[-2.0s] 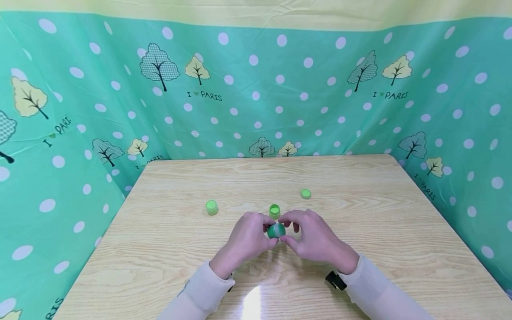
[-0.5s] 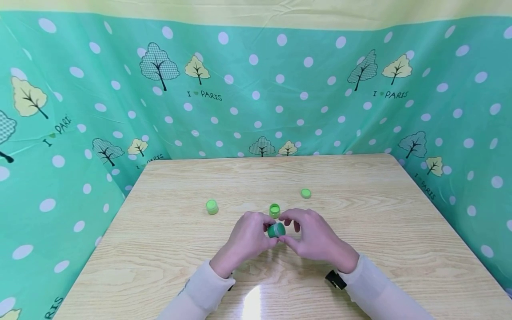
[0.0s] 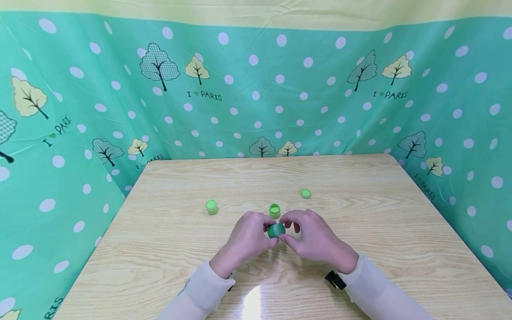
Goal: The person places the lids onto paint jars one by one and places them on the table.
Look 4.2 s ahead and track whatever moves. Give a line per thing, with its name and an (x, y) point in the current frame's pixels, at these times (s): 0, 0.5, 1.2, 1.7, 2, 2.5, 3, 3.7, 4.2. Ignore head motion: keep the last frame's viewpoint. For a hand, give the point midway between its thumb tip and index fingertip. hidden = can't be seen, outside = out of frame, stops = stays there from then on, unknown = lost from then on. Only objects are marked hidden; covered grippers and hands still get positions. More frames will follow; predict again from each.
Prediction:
dark green jar lid: (280, 229) (280, 229) (280, 230) (281, 229) (281, 229) (280, 228) (280, 229) (277, 226) (270, 222)
left hand: (273, 240) (273, 240) (276, 239) (275, 239) (274, 239) (273, 239) (273, 239) (272, 234) (267, 229)

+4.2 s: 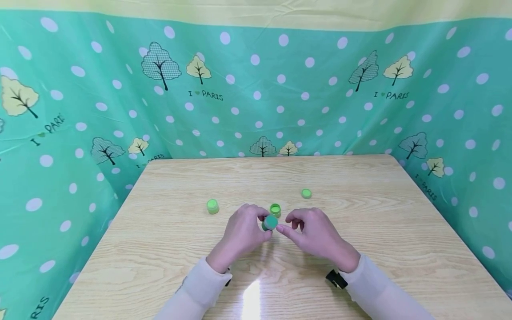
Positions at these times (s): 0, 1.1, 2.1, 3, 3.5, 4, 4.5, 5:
dark green paint jar: (266, 226) (241, 207) (239, 212) stops
dark green jar lid: (271, 222) (243, 204) (238, 209) stops
left hand: (268, 229) (238, 213) (236, 210) (265, 211) (271, 210) (273, 210) (273, 213) (272, 217)
right hand: (278, 228) (286, 230) (290, 231) (294, 222) (297, 212) (297, 207) (299, 201) (299, 199)

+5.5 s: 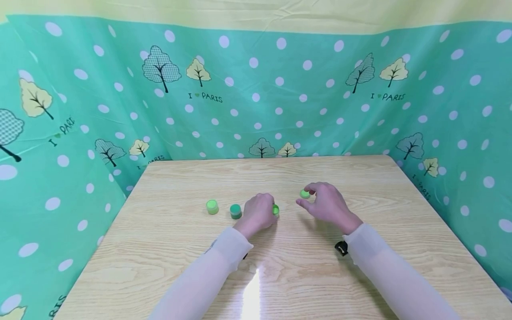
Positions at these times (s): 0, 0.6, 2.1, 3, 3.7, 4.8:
lime green paint jar: (275, 211) (273, 212) (271, 216) (271, 217) (269, 220) (268, 221)
lime green jar lid: (305, 194) (305, 194) (303, 192) (301, 191) (301, 195) (296, 206)
left hand: (270, 215) (267, 219) (265, 224) stops
right hand: (299, 197) (301, 195) (301, 195) (299, 196) (298, 201) (291, 210)

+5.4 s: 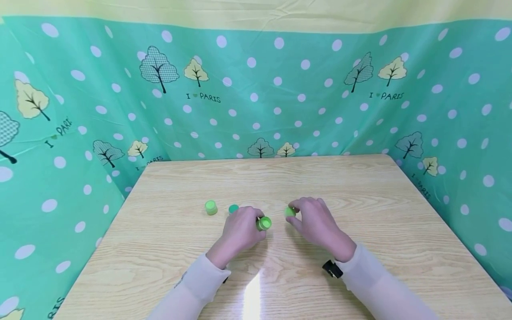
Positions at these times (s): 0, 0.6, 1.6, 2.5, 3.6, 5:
lime green jar lid: (290, 212) (287, 216) (286, 220) (280, 224) (277, 228) (277, 228)
right hand: (285, 216) (282, 220) (281, 224) (275, 228) (273, 231) (272, 231)

